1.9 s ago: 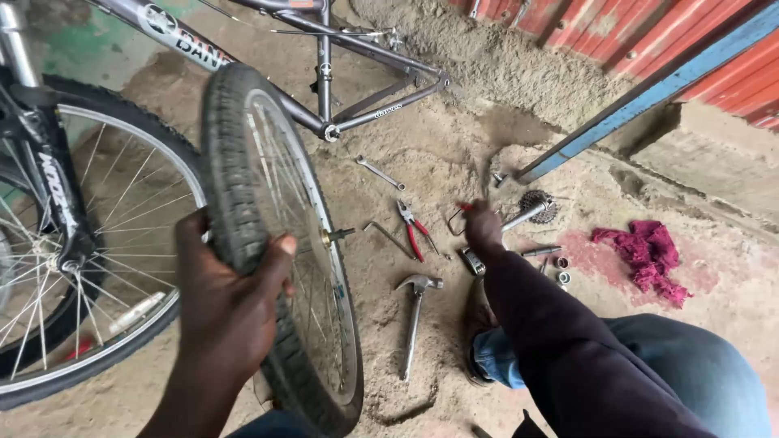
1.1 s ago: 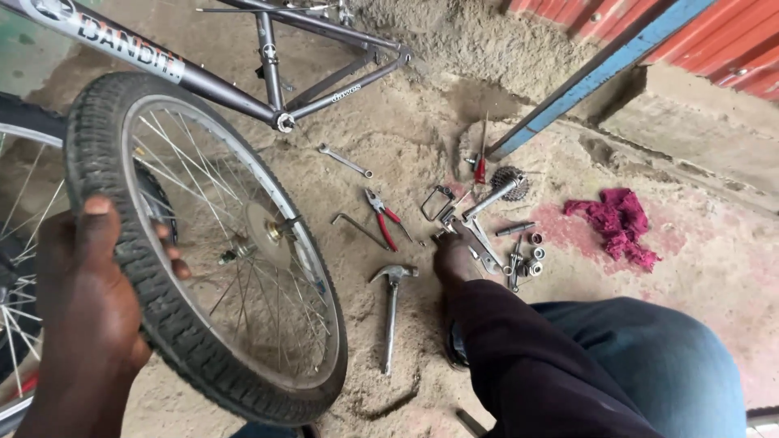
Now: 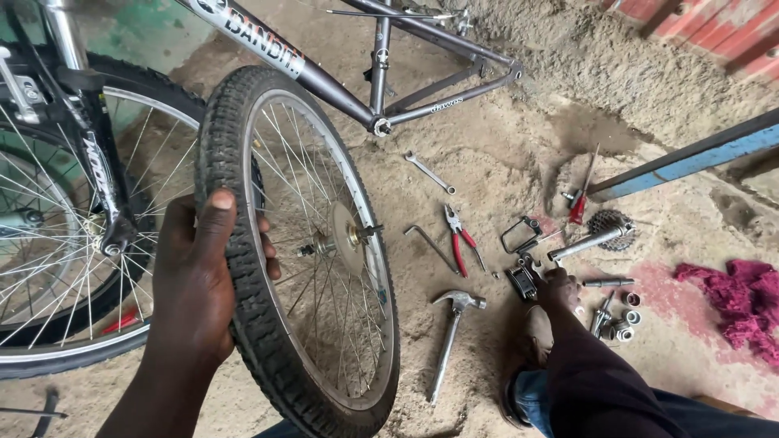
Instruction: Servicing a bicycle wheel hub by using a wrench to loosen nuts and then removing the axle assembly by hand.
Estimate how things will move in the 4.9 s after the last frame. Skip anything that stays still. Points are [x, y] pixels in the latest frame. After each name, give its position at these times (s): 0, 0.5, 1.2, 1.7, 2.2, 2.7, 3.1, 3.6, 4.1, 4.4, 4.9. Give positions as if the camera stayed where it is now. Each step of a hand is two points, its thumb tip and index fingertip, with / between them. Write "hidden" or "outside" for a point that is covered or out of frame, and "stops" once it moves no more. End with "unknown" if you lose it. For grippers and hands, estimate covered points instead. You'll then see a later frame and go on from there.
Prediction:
bicycle wheel with black tire and spoke guard: [304, 249] [299, 250] [311, 307] [284, 313] [265, 345] stops
silver combination wrench: hidden [570, 316] [416, 245] [388, 291] [360, 292] [344, 284] [337, 316] [326, 314] [105, 269] [249, 267] [213, 271]
flat cone wrench with dark handle: [537, 275] [545, 278] [413, 240] [381, 277] [375, 256] [358, 263] [333, 308] [331, 296] [541, 211] [440, 244] [469, 248]
small dark axle nut: [365, 231] [362, 231] [364, 263] [321, 258] hidden hidden hidden hidden [318, 283] stops
left hand: [218, 199]/[228, 204] [215, 192]/[223, 199] [247, 210]/[209, 209] [253, 207]/[220, 191] [369, 300]/[349, 262] [333, 300]/[338, 266] [303, 321]/[316, 298] [299, 329]/[276, 290] [99, 250]/[108, 245] [225, 292]/[232, 278] [198, 286]/[206, 277]
right hand: [536, 279]/[547, 275] [543, 281]/[546, 279] [400, 250]/[405, 255] [390, 257]/[385, 259] [375, 250]/[376, 253] [375, 257]/[371, 260] [355, 295]/[366, 286] [360, 291]/[361, 309] [551, 223]/[534, 217] [434, 255]/[441, 250] [475, 237]/[472, 239]

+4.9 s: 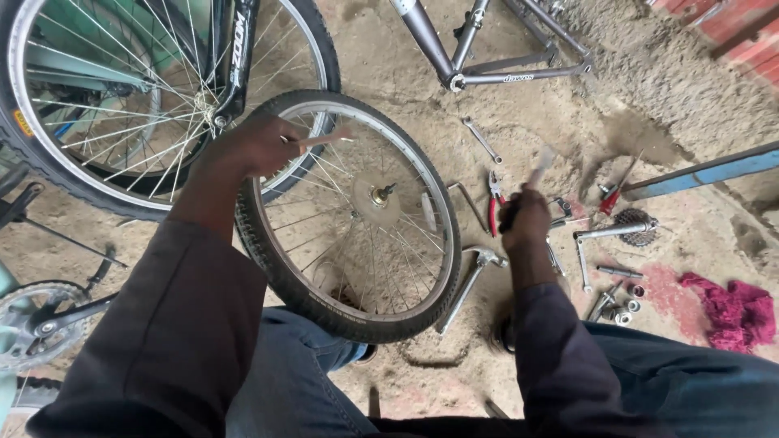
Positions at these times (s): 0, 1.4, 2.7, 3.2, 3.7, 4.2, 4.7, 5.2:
silver combination wrench: [312, 142] [360, 216] [346, 184] [349, 186] [360, 194] [360, 196] [449, 167] [403, 166]
flat cone wrench with dark handle: [526, 191] [481, 199] [425, 205] [411, 193] [409, 164] [347, 180] [335, 158] [348, 193]
left hand: [300, 149]/[302, 148] [338, 212]/[337, 211] [324, 179]/[332, 181] [336, 186]/[345, 186] [341, 205]/[357, 192] [360, 168]/[340, 188] [335, 148]/[341, 166] [342, 204]/[335, 201]
right hand: [531, 186]/[528, 187] [482, 194]/[476, 205] [424, 211]/[430, 218] [399, 198]/[401, 210] [400, 175]/[405, 184] [374, 187]/[363, 200] [439, 160]/[432, 171] [388, 185]/[390, 187]

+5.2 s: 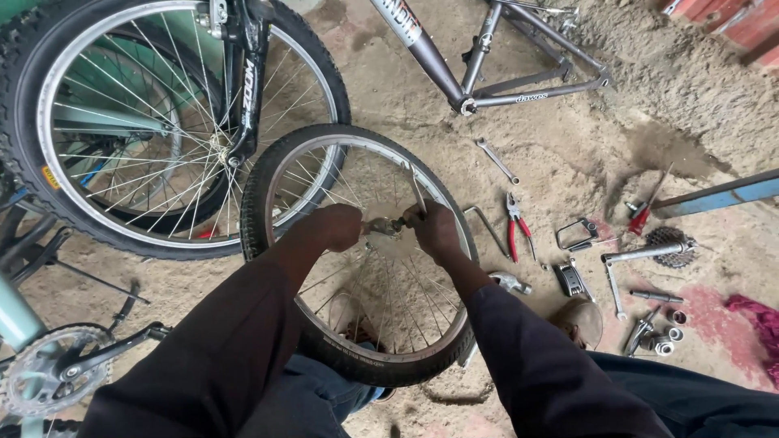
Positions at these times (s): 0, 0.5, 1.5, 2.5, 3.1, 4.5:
silver combination wrench: [419, 198] [416, 196] [418, 249] [419, 246] [420, 243] [438, 180]
left hand: [360, 238]/[353, 235] [368, 233]/[384, 221] [379, 226]/[392, 225] [367, 236]/[393, 219] [360, 237]/[383, 220] [363, 230]/[385, 211]
right hand: [404, 218]/[406, 219] [408, 210]/[412, 221] [424, 259]/[416, 264] [423, 252]/[424, 255] [420, 251]/[427, 247] [436, 190]/[443, 186]

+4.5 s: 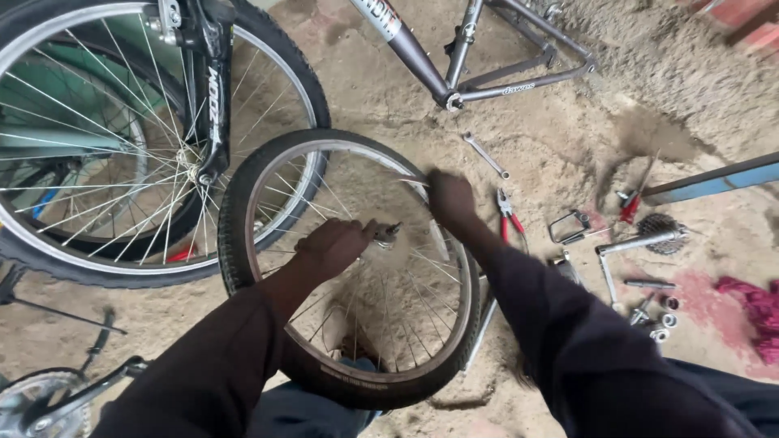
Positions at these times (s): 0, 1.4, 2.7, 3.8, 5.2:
silver combination wrench: [422, 183] hidden hidden hidden [467, 313]
left hand: [348, 242]/[369, 220] [351, 224]/[368, 225] [346, 228]/[353, 235] [346, 229]/[360, 239] [348, 233]/[347, 240]
right hand: [421, 194]/[428, 189] [384, 206]/[385, 223] [387, 229]/[406, 235] [385, 231]/[407, 237] [388, 246]/[389, 237]

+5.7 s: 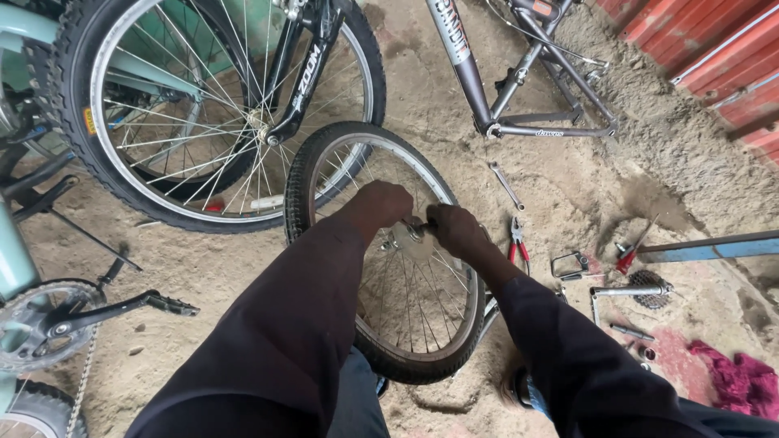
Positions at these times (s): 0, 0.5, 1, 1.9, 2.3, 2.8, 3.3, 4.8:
right hand: [429, 231]/[431, 226] [425, 216]/[435, 221] [420, 238]/[422, 231] [431, 217]/[427, 216] [433, 226]/[431, 225] [430, 224]/[426, 223] [428, 229]/[425, 218] [435, 219]/[435, 211]

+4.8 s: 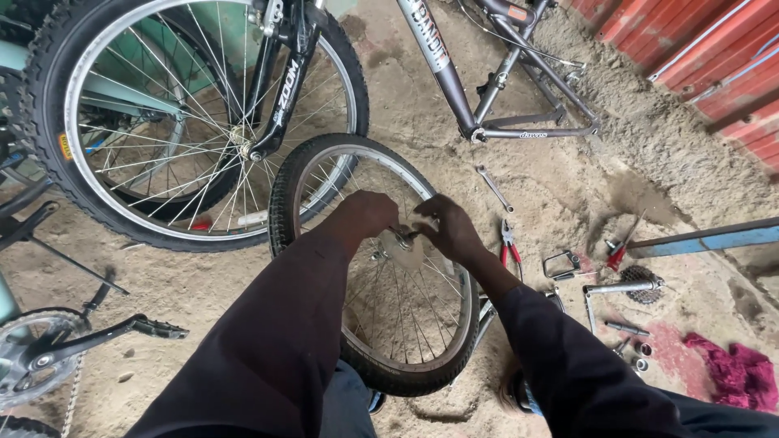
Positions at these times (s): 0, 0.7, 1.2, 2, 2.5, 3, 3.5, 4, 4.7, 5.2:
flat cone wrench with dark handle: [397, 230] [396, 226] [396, 227] [397, 228] [394, 228] [395, 229] [397, 228] [401, 197] [432, 208] [474, 213]
small dark axle nut: [417, 231] [420, 225] [424, 227] [423, 226] [421, 227] [431, 218] [472, 212] hidden hidden [563, 234]
left hand: [380, 219]/[387, 224] [380, 215]/[381, 221] [382, 216]/[380, 223] [382, 217]/[384, 223] [381, 218]/[383, 225] [381, 218]/[384, 223] [380, 222]/[394, 227] [383, 206]/[411, 198] [409, 216]/[439, 207] [459, 237]/[467, 213]
right hand: [420, 228]/[419, 219] [420, 223]/[429, 226] [424, 236]/[425, 229] [419, 218]/[428, 217] [417, 229]/[422, 222] [427, 229]/[417, 219] [455, 221]/[455, 217] [519, 286]/[519, 283] [529, 250]/[524, 248] [488, 196]/[465, 199]

